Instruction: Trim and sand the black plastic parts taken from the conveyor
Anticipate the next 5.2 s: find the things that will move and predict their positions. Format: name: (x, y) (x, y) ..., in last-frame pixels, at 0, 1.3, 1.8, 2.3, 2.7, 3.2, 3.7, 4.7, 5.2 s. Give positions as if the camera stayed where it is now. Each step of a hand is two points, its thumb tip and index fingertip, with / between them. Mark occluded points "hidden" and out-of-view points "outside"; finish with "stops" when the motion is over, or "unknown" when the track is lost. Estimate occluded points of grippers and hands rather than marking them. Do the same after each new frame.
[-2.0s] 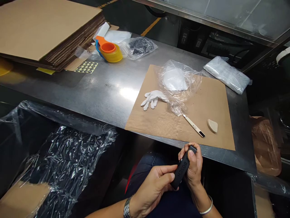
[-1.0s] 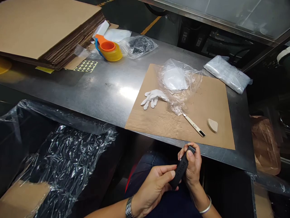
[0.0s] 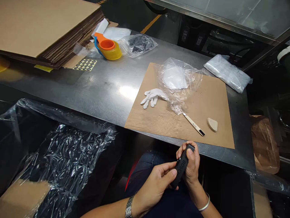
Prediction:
black plastic housing: (182, 166) (175, 122) (177, 120) (177, 120) (177, 120) (177, 120) (177, 120) (177, 124) (169, 136)
small clear plastic bag: hidden hidden (175, 83) (177, 88) (170, 119) (167, 141) (167, 132) (159, 113) (159, 116)
left hand: (179, 171)/(184, 164) (168, 144)/(168, 137) unknown
right hand: (188, 148)/(188, 144) (169, 116)/(172, 111) (172, 85)/(173, 84) (180, 80)/(178, 86) (189, 103)/(177, 109) (179, 127)/(178, 120) (177, 135)/(178, 139) (183, 127)/(182, 127) (176, 137)/(174, 142)

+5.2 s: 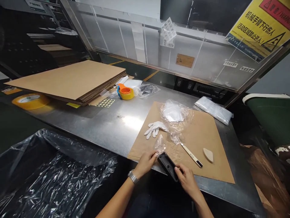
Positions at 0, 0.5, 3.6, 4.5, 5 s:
black plastic housing: hidden hidden outside (190, 148) (179, 173)
small clear plastic bag: (159, 146) (155, 152) hidden hidden hidden
left hand: (159, 153)/(162, 155) (157, 160)/(159, 152) unknown
right hand: (174, 168)/(173, 173) (171, 170)/(169, 170) outside (200, 160)/(198, 145) (205, 165)/(203, 151)

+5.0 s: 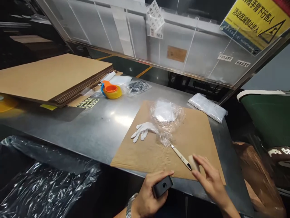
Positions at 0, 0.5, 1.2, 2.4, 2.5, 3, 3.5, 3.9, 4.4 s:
black plastic housing: (162, 186) (163, 211) (153, 203) (146, 199) (148, 196) (152, 192) (154, 197) (153, 206) (151, 203)
beige wedge-shaped sanding pad: (193, 163) outside outside outside outside (197, 160) stops
left hand: (170, 191)/(174, 175) outside (151, 191)/(159, 177) (145, 173)/(154, 185) (147, 173)/(154, 181) (155, 183)/(159, 170) (157, 196)/(156, 171) (156, 207)/(160, 182) (154, 194)/(159, 179)
right hand: (193, 172)/(192, 157) outside/(151, 213) outside/(157, 208) outside outside (193, 160)/(192, 153) (167, 178)/(163, 172) (163, 190)/(158, 184) (161, 184)/(162, 187)

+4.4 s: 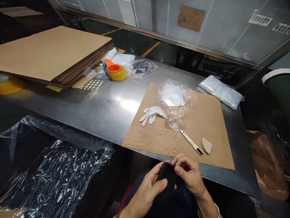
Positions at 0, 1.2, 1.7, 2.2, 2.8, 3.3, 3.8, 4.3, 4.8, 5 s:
black plastic housing: (165, 183) (144, 167) (142, 167) (141, 167) (138, 167) (136, 168) (135, 169) (131, 171) (131, 173) (128, 173)
cream-handled utility knife: (191, 142) (164, 197) (155, 205) (155, 205) (155, 206) (154, 206) (156, 202) (155, 205) (154, 206) (158, 199)
left hand: (168, 177)/(172, 163) (133, 151)/(142, 142) (130, 152)/(137, 141) (128, 153)/(136, 141) (126, 156)/(132, 142) (118, 162)/(127, 145) (117, 161)/(127, 145) (113, 170)/(122, 149) (113, 173)/(122, 152) (108, 173)/(117, 153)
right hand: (175, 168)/(176, 170) (160, 204)/(155, 205) (148, 201)/outside (149, 199)/outside (148, 200)/outside (148, 200)/outside (152, 202)/outside (152, 201)/outside (149, 201)/outside (153, 202)/outside

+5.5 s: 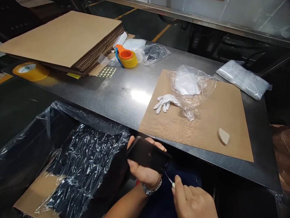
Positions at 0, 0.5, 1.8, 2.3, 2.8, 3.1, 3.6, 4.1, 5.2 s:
black plastic housing: (149, 155) (149, 156) (166, 155) (168, 156) (173, 160) (175, 160) (171, 157) (165, 156) (166, 158)
cream-handled utility knife: (174, 185) (174, 186) (182, 179) (189, 176) (183, 195) (189, 194) (196, 176) (190, 183) (188, 186)
left hand: (129, 158)/(134, 138) (128, 159)/(133, 139) (155, 140)/(161, 131) (158, 139)/(166, 133) (166, 142)/(180, 154) (168, 143)/(182, 155) (164, 140)/(178, 148) (155, 140)/(160, 130) (155, 143)/(160, 131)
right hand: (177, 184)/(177, 178) (177, 184)/(176, 179) (173, 181)/(170, 186) (177, 180)/(178, 188) (178, 187)/(173, 190) (180, 190)/(175, 188) (196, 178)/(189, 180) (192, 190)/(189, 172) (191, 190)/(188, 176)

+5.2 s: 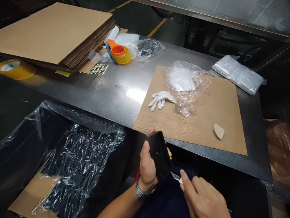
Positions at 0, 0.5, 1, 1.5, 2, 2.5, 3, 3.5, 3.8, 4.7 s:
black plastic housing: (159, 155) (161, 154) (162, 155) (162, 154) (161, 152) (166, 154) (169, 158) (171, 163) (173, 162) (174, 175)
cream-handled utility knife: (181, 181) (181, 180) (182, 178) (181, 176) (187, 195) (198, 127) (203, 128) stops
left hand: (148, 140)/(153, 128) (151, 138)/(156, 128) (153, 137)/(159, 129) (154, 137)/(158, 128) (151, 137)/(156, 126) (161, 136)/(174, 145) (169, 138)/(177, 136) (171, 143)/(180, 157) (176, 146)/(178, 155) (173, 152)/(187, 173)
right hand: (184, 185)/(182, 172) (185, 183)/(183, 170) (187, 182)/(185, 180) (185, 179)/(184, 180) (178, 179)/(176, 202) (198, 128)/(195, 123) (174, 178)/(171, 179) (180, 160)/(175, 161) (162, 187)/(162, 175) (183, 147)/(180, 147)

